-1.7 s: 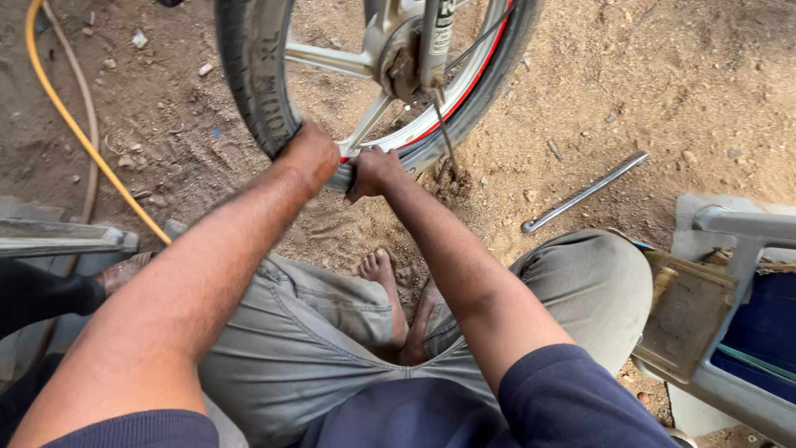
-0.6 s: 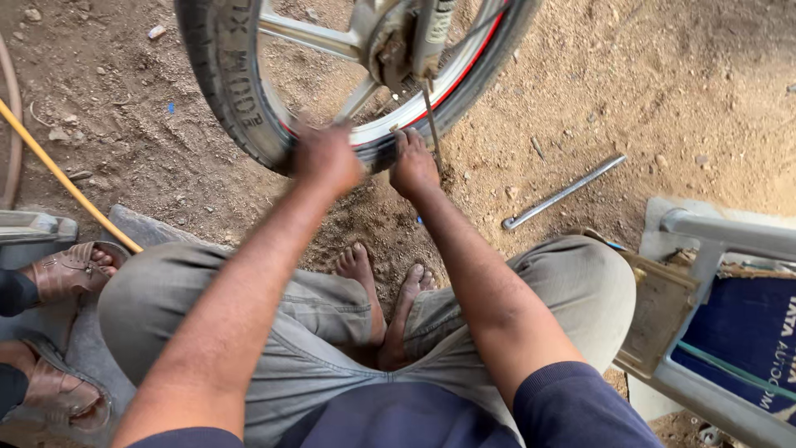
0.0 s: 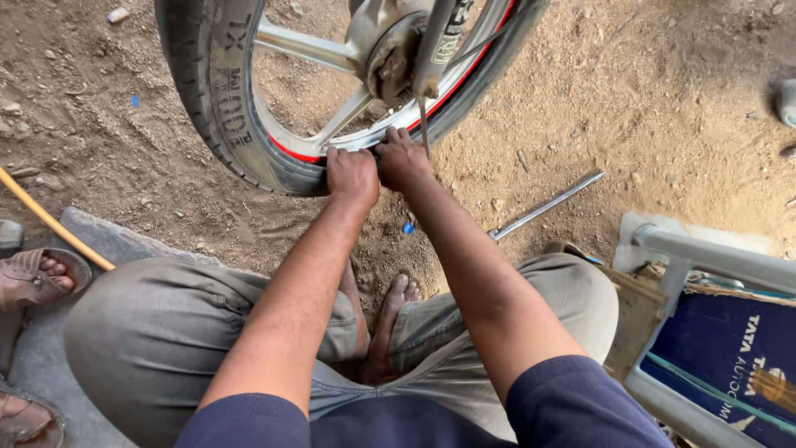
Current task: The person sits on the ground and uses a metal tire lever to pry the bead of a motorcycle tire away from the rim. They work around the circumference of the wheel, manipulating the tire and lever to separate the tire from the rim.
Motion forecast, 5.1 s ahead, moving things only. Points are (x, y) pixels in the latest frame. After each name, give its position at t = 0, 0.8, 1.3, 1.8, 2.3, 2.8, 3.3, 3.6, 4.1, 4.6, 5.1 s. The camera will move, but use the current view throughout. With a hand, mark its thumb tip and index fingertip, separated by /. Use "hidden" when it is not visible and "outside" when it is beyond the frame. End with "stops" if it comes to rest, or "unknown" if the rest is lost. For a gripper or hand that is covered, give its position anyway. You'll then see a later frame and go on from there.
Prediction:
metal tire lever: (547, 205) (550, 183) (560, 212) (596, 157) (365, 126) (356, 109) (353, 109) (346, 238) (110, 422) (257, 313) (421, 173)
motorcycle wheel with black tire and red-striped rim: (367, 56) (339, 49) (408, 51) (386, 54) (391, 50) (393, 46) (408, 30) (412, 42) (409, 56) (394, 65) (386, 73)
left hand: (366, 170)/(361, 161) (398, 135)/(357, 114) (314, 67)/(211, 20) (281, 51)/outside (285, 60)/(178, 9) (285, 80)/(190, 40) (293, 76)/(178, 23) (291, 64)/(208, 40) (295, 65)/outside (298, 62)/outside (288, 77)/outside
right hand: (380, 162)/(378, 152) (479, 206)/(484, 209) (524, 227)/(527, 238) (533, 171)/(533, 173) (398, 166)/(402, 171) (388, 132)/(382, 136) (378, 128)/(374, 151) (344, 209)/(351, 234) (215, 243)/(184, 272) (291, 340)/(280, 321) (434, 174)/(455, 180)

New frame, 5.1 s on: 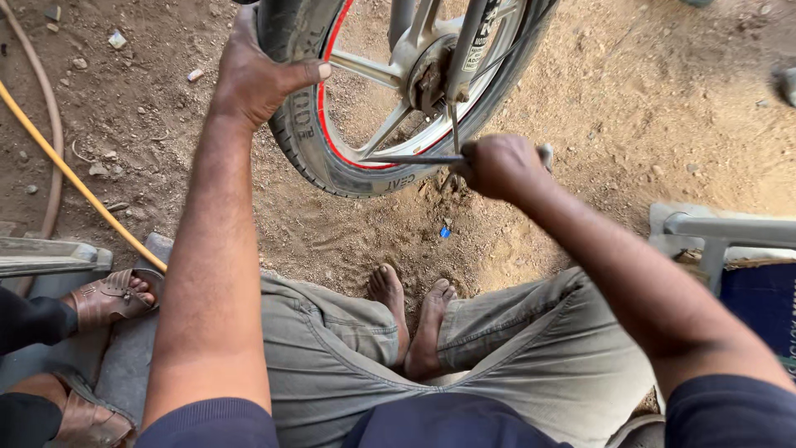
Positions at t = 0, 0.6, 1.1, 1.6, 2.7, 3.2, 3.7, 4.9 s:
metal tire lever: (445, 159) (416, 116) (404, 215) (365, 232) (324, 242) (342, 231) (447, 172) (407, 144)
motorcycle wheel with black tire and red-striped rim: (413, 68) (412, 68) (405, 70) (406, 77) (386, 69) (391, 67) (394, 77) (386, 73)
left hand: (333, 72)/(290, 1) (335, 75)/(305, 19) (330, 73)/(307, 33) (325, 78)/(305, 33) (301, 101)/(276, 35) (307, 90)/(275, 23) (310, 79)/(257, 20) (292, 78)/(243, 77)
right hand: (454, 166)/(472, 172) (429, 118)/(454, 105) (427, 250)/(425, 255) (361, 267)/(365, 270) (310, 269)/(301, 286) (331, 262)/(332, 270) (460, 179)/(482, 188) (418, 119)/(432, 119)

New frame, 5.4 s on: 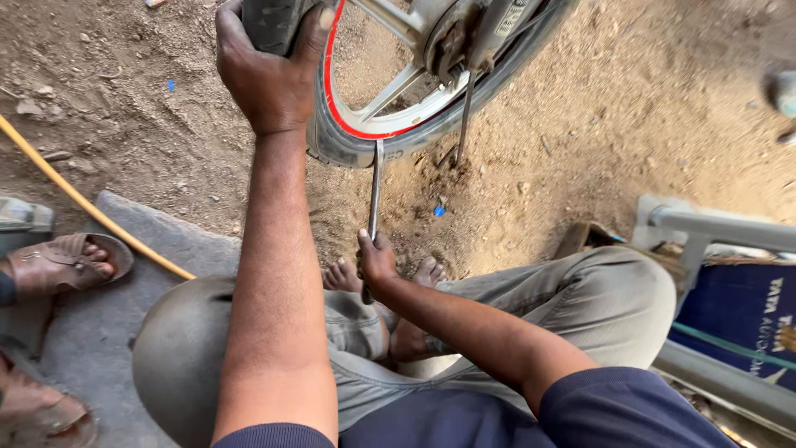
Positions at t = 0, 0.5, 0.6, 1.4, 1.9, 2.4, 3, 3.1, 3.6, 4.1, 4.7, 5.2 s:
metal tire lever: (374, 214) (453, 161) (493, 144) (460, 93) (424, 87) (372, 217) (379, 203) (375, 202) (454, 129) (407, 87) (381, 216) (366, 219)
motorcycle wheel with black tire and red-striped rim: (429, 37) (436, 37) (440, 33) (463, 29) (443, 29) (460, 37) (427, 31) (433, 34) (427, 35) (406, 39) (418, 59) (429, 39)
left hand: (323, 23)/outside (353, 26)/(271, 2) (347, 21)/(272, 6) (362, 51)/outside (362, 51)/outside (372, 56)/outside (309, 49)/(266, 53) (310, 32)/(260, 37) (316, 25)/(259, 24) (318, 27)/(257, 23) (326, 29)/(256, 18) (317, 23)/outside
right hand: (361, 232)/(362, 243) (485, 181)/(501, 186) (511, 166)/(529, 162) (482, 102)/(510, 105) (450, 66)/(471, 67) (353, 245)/(350, 255) (377, 237)/(383, 240) (382, 234)/(389, 237) (482, 139)/(489, 136) (442, 100)/(456, 90) (368, 253)/(372, 259) (350, 269)/(355, 272)

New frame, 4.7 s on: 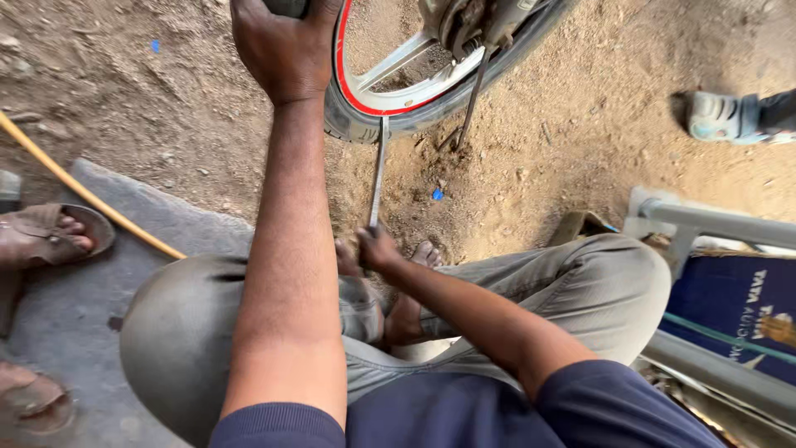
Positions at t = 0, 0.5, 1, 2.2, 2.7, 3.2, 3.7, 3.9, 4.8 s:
metal tire lever: (377, 193) (365, 194) (366, 182) (447, 79) (358, 190) (393, 159) (471, 85) (439, 63) (345, 192)
motorcycle wheel with black tire and red-striped rim: (435, 25) (448, 4) outside outside (439, 0) outside outside outside outside
left hand: outside outside (309, 55)/(273, 56) (334, 16)/(286, 17) outside outside (334, 50)/(285, 41) (335, 46)/(289, 40) unknown
right hand: (362, 230)/(367, 237) (347, 245)/(351, 248) (373, 226)/(379, 228) (485, 81)/(504, 81) (342, 232)/(344, 239) (408, 195)/(412, 194) (482, 84)/(506, 91) (447, 56)/(473, 57) (332, 237)/(333, 240)

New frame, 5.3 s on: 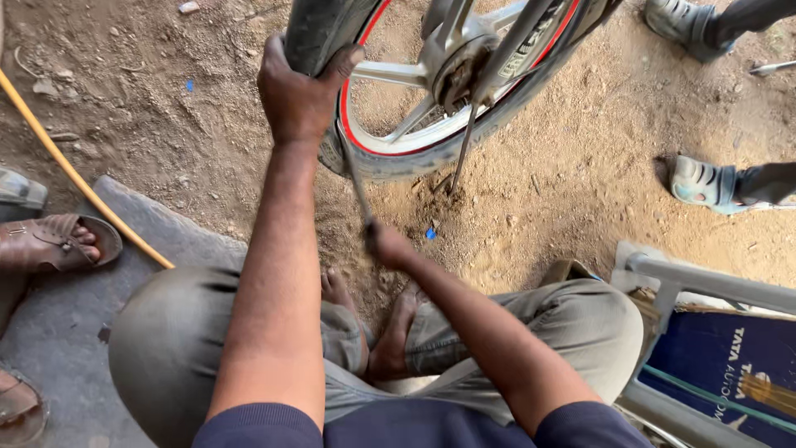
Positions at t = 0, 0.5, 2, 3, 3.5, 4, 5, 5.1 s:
metal tire lever: (361, 193) (455, 117) (433, 180) (401, 218) (408, 194) (453, 123) (412, 208) (385, 219)
left hand: (362, 59)/(302, 47) (358, 58)/(308, 49) (385, 26)/outside (371, 65)/(341, 34) outside (364, 72)/(312, 54) (358, 60)/(309, 48) (363, 60)/(309, 45)
right hand: (371, 228)/(372, 240) (476, 120)/(489, 109) (457, 206)/(469, 211) (403, 261)/(414, 270) (424, 221)/(425, 223) (481, 127)/(514, 121) (423, 250)/(423, 252) (373, 265)/(376, 272)

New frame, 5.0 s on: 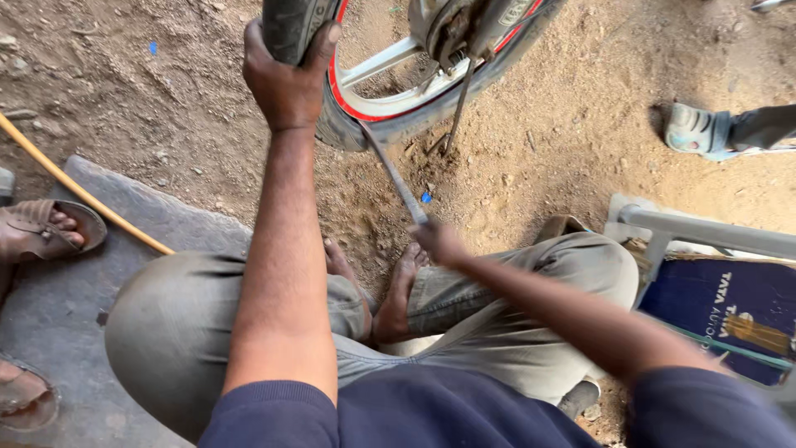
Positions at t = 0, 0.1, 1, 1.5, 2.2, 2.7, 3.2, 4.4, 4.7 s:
metal tire lever: (402, 189) (375, 202) (437, 163) (583, 139) (495, 163) (447, 87) (416, 64) (386, 196) (348, 211)
motorcycle wheel with black tire and red-striped rim: (429, 27) (437, 33) (450, 39) (463, 27) (441, 45) (432, 28) (416, 20) (433, 22) (447, 38)
left hand: (337, 35)/(283, 23) (342, 34)/(283, 19) (357, 27)/(289, 13) (373, 38)/outside (375, 11)/outside (346, 39)/(290, 29) (343, 45)/(294, 36) (336, 44)/(289, 39) (362, 15)/(298, 9)
right hand: (414, 232)/(415, 234) (365, 249)/(368, 255) (481, 192)/(477, 187) (633, 239)/(639, 198) (520, 183)/(517, 168) (489, 84)/(488, 83) (447, 37)/(453, 12) (381, 240)/(390, 245) (334, 258)/(337, 265)

